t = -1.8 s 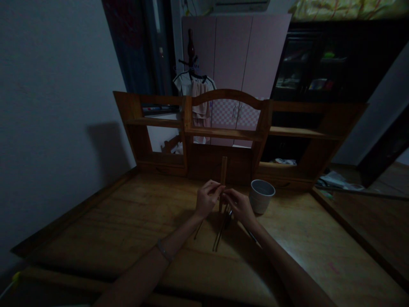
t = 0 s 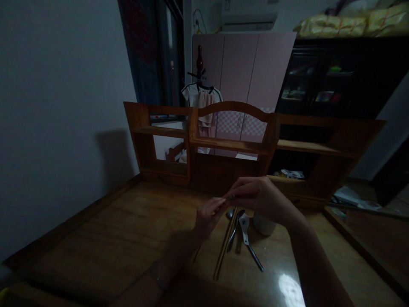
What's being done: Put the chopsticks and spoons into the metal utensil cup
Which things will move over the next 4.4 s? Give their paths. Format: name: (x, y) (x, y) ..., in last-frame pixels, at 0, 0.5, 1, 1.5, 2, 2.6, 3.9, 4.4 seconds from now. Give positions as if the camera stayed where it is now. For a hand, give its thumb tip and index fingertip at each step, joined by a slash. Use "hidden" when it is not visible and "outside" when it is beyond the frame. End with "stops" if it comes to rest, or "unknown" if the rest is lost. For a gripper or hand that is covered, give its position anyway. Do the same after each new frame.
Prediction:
pair of light wooden chopsticks: (227, 200) (323, 171) (284, 197) (281, 200) (280, 198) (280, 198) (279, 196) (280, 193)
left hand: (226, 207)/(228, 204) (230, 207)/(233, 198) (226, 205)/(229, 201) (225, 206)/(229, 202) (226, 207)/(229, 203) (225, 209)/(228, 204) (231, 217)/(231, 210) (234, 226)/(233, 214)
right hand: (229, 202)/(224, 201) (344, 161)/(345, 157) (301, 175)/(297, 180) (290, 180)/(290, 187) (288, 179)/(286, 184) (287, 180)/(287, 186) (293, 174)/(291, 180) (331, 156)/(319, 157)

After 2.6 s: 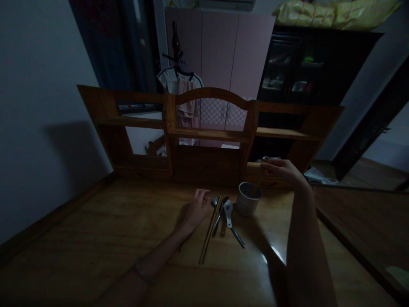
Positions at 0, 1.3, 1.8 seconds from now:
left hand: (208, 198)/(212, 193) (215, 205)/(215, 198) (218, 213)/(217, 202)
right hand: (264, 165)/(264, 170) (269, 159)/(268, 164) (300, 138)/(291, 141)

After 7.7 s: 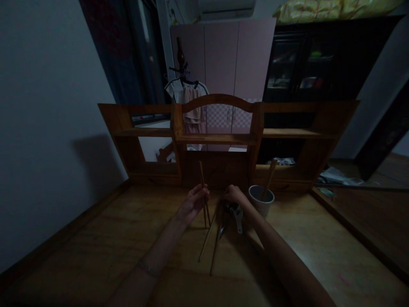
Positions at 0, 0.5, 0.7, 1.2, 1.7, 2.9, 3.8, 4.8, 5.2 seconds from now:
pair of brown wooden chopsticks: (204, 195) (193, 210) (198, 213) (206, 195) (212, 194) (213, 192) (221, 194) (268, 157) (290, 174)
single light wooden chopstick: (210, 229) (214, 236) (213, 232) (213, 202) (219, 204) (216, 206) (222, 197) (268, 157) (290, 173)
left hand: (206, 191)/(205, 186) (207, 193)/(203, 196) (206, 197)/(203, 200) (207, 185)/(213, 186) (216, 194)/(217, 192) (218, 197)/(220, 196) (227, 208)/(226, 210) (214, 193)/(222, 199) (217, 196)/(225, 204)
right hand: (222, 196)/(227, 197) (219, 201)/(223, 199) (219, 192)/(223, 196) (220, 168)/(218, 173) (224, 173)/(225, 170) (214, 177)/(213, 178) (221, 177)/(220, 178) (287, 144)/(281, 149) (311, 156)/(307, 165)

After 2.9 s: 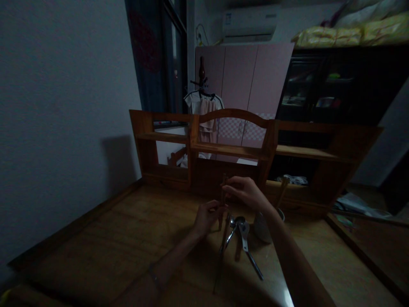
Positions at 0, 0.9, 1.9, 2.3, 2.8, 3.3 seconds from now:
pair of brown wooden chopsticks: (222, 203) (229, 205) (284, 172) (305, 192) (298, 198) hidden
single light wooden chopstick: (226, 217) (230, 209) (284, 172) (306, 191) (299, 198) hidden
left hand: (226, 208)/(227, 208) (234, 221)/(233, 223) (222, 203)/(229, 211) (225, 207)/(232, 217) stops
right hand: (225, 188)/(224, 189) (232, 189)/(231, 189) (302, 165)/(295, 168) (328, 180)/(322, 188) (298, 189)/(300, 196) unknown

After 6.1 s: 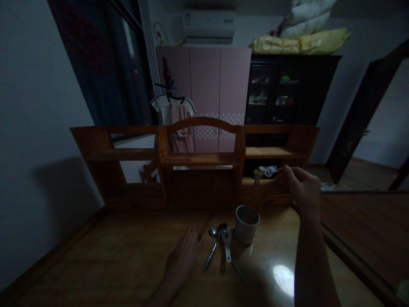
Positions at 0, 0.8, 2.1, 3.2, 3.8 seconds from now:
single light wooden chopstick: (199, 236) (200, 222) (209, 219) (209, 218) (262, 194)
left hand: (200, 236)/(200, 235) (201, 225)/(200, 213) (210, 230)/(211, 227) (212, 232)/(214, 229) (210, 228)/(214, 231)
right hand: (287, 168)/(280, 171) (203, 210)/(203, 207) (208, 202)/(211, 206) (207, 203)/(209, 205) (277, 179)/(276, 176)

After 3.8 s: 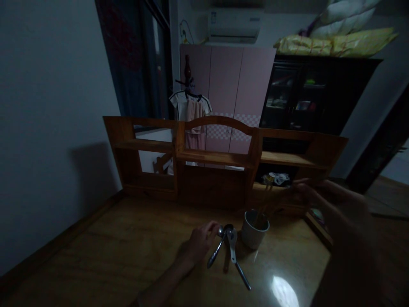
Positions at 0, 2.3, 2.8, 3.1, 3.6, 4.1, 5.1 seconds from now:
single light wooden chopstick: (281, 200) (279, 218) (280, 215) (293, 206) (287, 210) (282, 205) (276, 207)
shiny metal spoon: (219, 246) (219, 246) (219, 246) (219, 247) (223, 236) (218, 233) (215, 219)
left hand: (218, 226)/(222, 230) (221, 230)/(224, 239) (220, 229)/(224, 238) (222, 237)/(222, 235) (219, 242)/(218, 243) (217, 237)/(218, 241) (218, 226)/(216, 227)
right hand: (299, 188)/(297, 184) (291, 221)/(284, 217) (300, 206)/(293, 203) (351, 185)/(333, 186) (332, 178)/(316, 185) (323, 178)/(308, 186) (284, 182)/(278, 192)

